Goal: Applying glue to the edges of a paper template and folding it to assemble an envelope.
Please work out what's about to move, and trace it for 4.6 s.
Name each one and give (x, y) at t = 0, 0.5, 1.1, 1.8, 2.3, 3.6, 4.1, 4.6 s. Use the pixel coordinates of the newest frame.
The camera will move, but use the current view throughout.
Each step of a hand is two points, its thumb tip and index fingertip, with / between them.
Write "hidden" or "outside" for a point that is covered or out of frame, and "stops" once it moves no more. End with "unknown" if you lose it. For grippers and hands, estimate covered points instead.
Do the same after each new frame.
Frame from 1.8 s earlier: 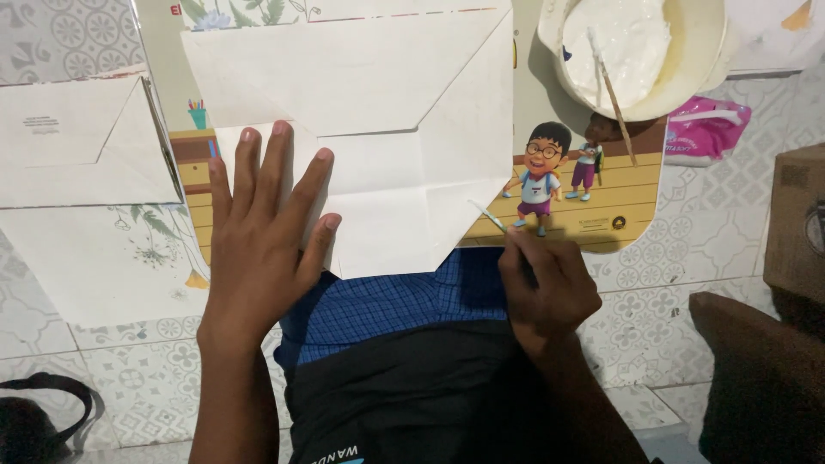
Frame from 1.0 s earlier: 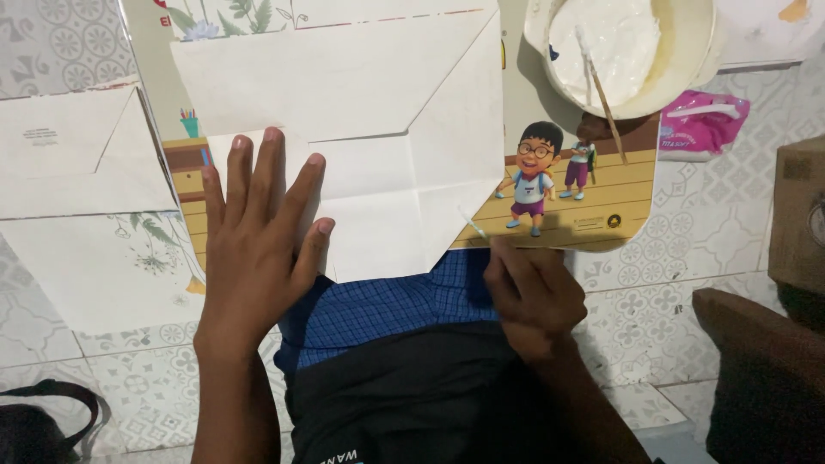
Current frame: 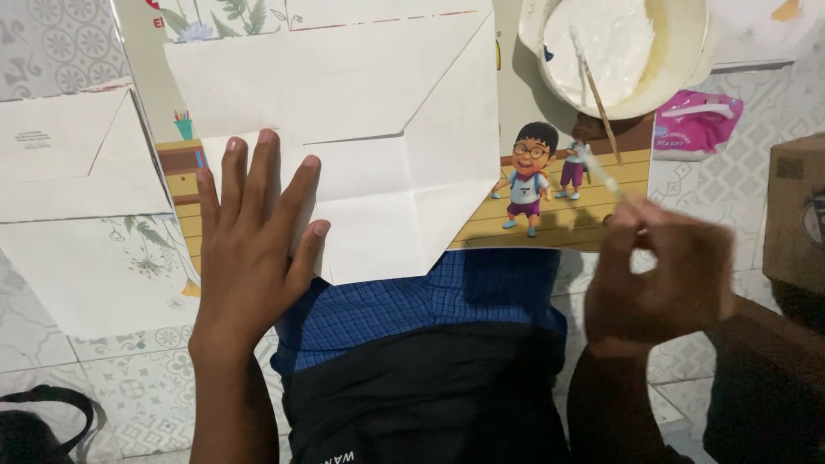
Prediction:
small green and pink glue brush: (611, 184) (652, 92) (572, 224) (491, 227) (490, 225) (467, 248) (501, 213) (507, 209)
right hand: (641, 200)/(630, 219) (673, 92)/(675, 89) (581, 256)/(592, 275) (507, 242)/(508, 229) (507, 237)/(512, 228) (478, 267)/(480, 250) (513, 224)/(517, 221) (519, 216)/(523, 212)

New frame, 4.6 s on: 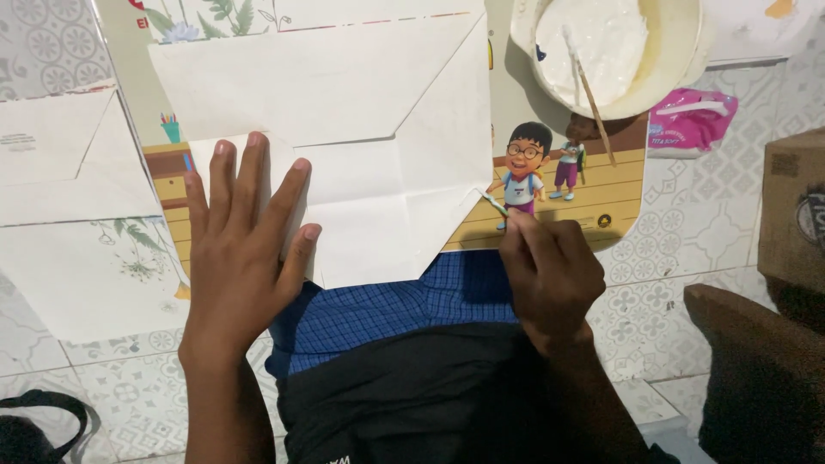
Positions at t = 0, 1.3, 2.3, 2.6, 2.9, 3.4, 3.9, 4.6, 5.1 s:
small green and pink glue brush: (500, 209) (448, 262) (548, 246) (672, 92) (640, 85) (687, 69) (436, 234) (342, 237) (339, 239)
left hand: (313, 223)/(303, 160) (314, 223)/(302, 160) (313, 227)/(300, 162) (317, 224)/(305, 159) (307, 217)/(306, 159) (302, 208)/(248, 175) (257, 206)/(247, 160) (262, 205)/(205, 148) (262, 204)/(201, 147)
right hand: (513, 215)/(517, 212) (459, 286)/(460, 264) (550, 293)/(561, 298) (711, 102)/(694, 98) (669, 86)/(671, 83) (719, 81)/(720, 74) (459, 229)/(471, 227) (361, 219)/(353, 221) (360, 217)/(350, 226)

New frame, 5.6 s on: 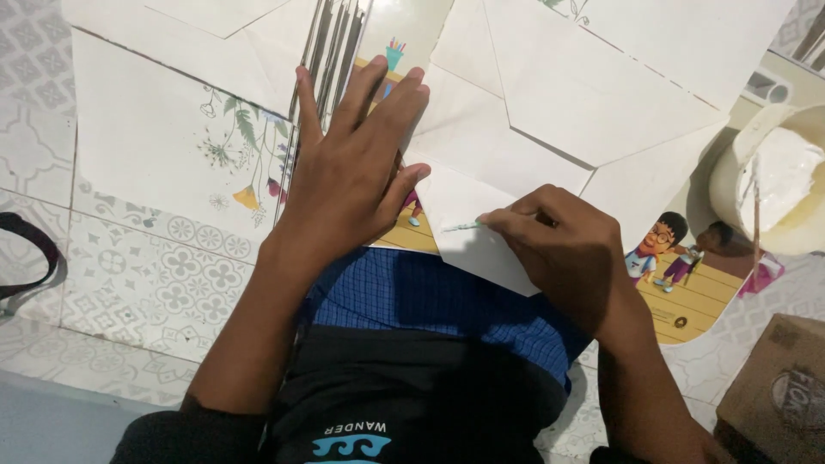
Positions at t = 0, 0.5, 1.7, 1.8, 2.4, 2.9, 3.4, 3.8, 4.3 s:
small green and pink glue brush: (470, 226) (469, 226) (460, 203) (459, 200) (455, 193) (453, 192) (456, 199) (469, 201) outside
left hand: (425, 164)/(420, 89) (422, 164)/(418, 91) (419, 164)/(413, 93) (417, 164)/(412, 95) (418, 164)/(413, 96) (416, 164)/(412, 94) (409, 157)/(411, 97) (406, 156)/(410, 97) (415, 163)/(422, 99)
right hand: (502, 218)/(494, 221) (505, 218)/(490, 222) (488, 203)/(480, 191) (493, 198)/(478, 187) (487, 194)/(473, 182) (479, 196)/(469, 181) (482, 201)/(474, 188) (500, 211)/(493, 194) outside

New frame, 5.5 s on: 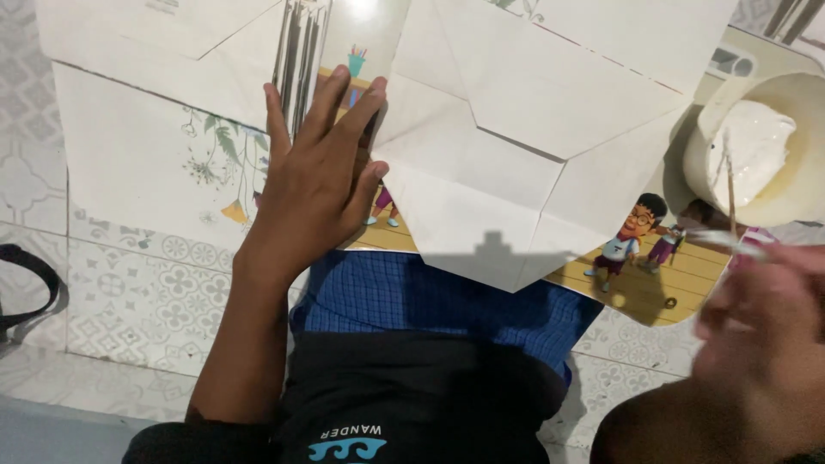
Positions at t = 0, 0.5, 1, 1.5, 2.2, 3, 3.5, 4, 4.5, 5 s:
small green and pink glue brush: (745, 250) (441, 188) (433, 190) (428, 189) (430, 186) (413, 172) (415, 167) (429, 177) (426, 188) (425, 190)
left hand: (380, 162)/(376, 92) (369, 164)/(357, 93) (368, 163)/(357, 94) (369, 162)/(356, 92) (367, 161)/(358, 93) (358, 157)/(353, 92) stops
right hand: (749, 281)/(749, 280) (469, 193)/(458, 175) (455, 198)/(446, 181) (455, 197)/(439, 178) (457, 185)/(442, 168) (444, 173)/(424, 156) (448, 173)/(423, 150) (469, 180)/(443, 158) (460, 194)/(437, 171) (458, 189)/(436, 172)

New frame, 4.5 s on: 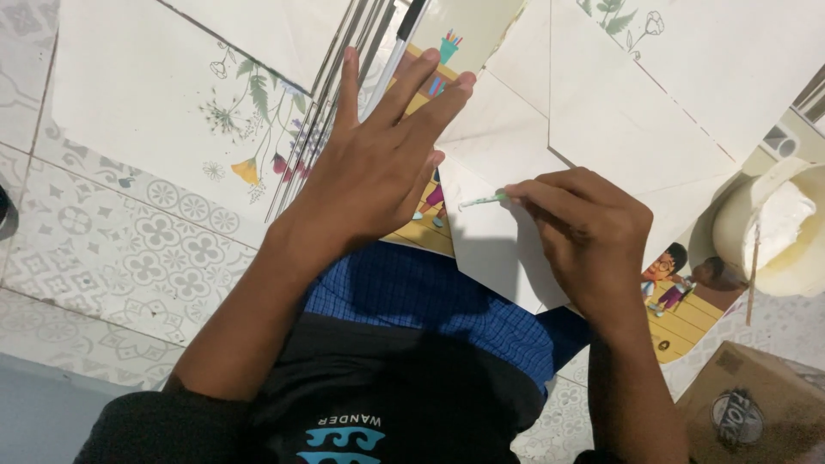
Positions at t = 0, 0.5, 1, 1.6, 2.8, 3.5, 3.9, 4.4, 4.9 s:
small green and pink glue brush: (495, 197) (494, 199) (495, 194) (490, 175) (482, 157) (484, 163) (488, 168) (486, 175) (495, 200)
right hand: (526, 212)/(515, 184) (526, 206)/(513, 185) (526, 202)/(515, 181) (521, 183)/(509, 162) (518, 167)/(503, 145) (521, 177)/(505, 153) (522, 182)/(510, 158) (526, 186)/(509, 163) (529, 203)/(514, 186)

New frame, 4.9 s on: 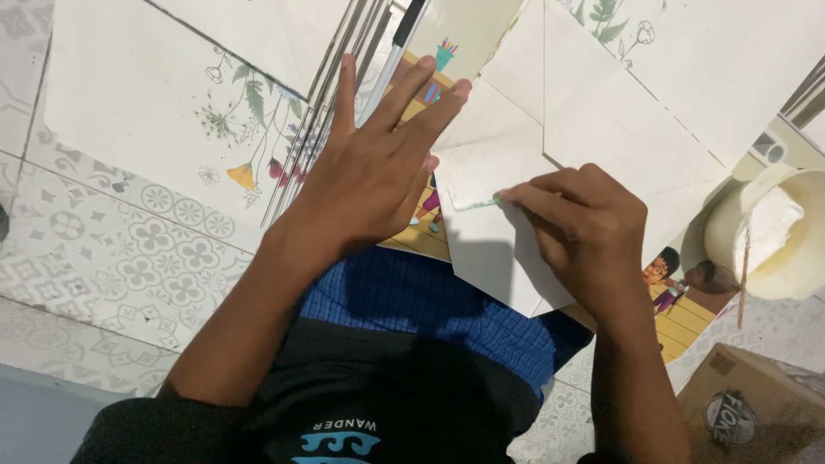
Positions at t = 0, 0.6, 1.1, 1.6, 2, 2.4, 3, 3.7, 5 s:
small green and pink glue brush: (490, 202) (487, 211) (486, 200) (488, 216) (488, 215) (480, 172) (473, 165) (475, 163) (486, 188)
right hand: (523, 205)/(508, 189) (517, 219)/(504, 201) (512, 207)/(504, 194) (518, 225)/(508, 209) (519, 221)/(506, 205) (512, 181)/(496, 166) (504, 171)/(491, 157) (510, 174)/(491, 157) (523, 195)/(503, 179)

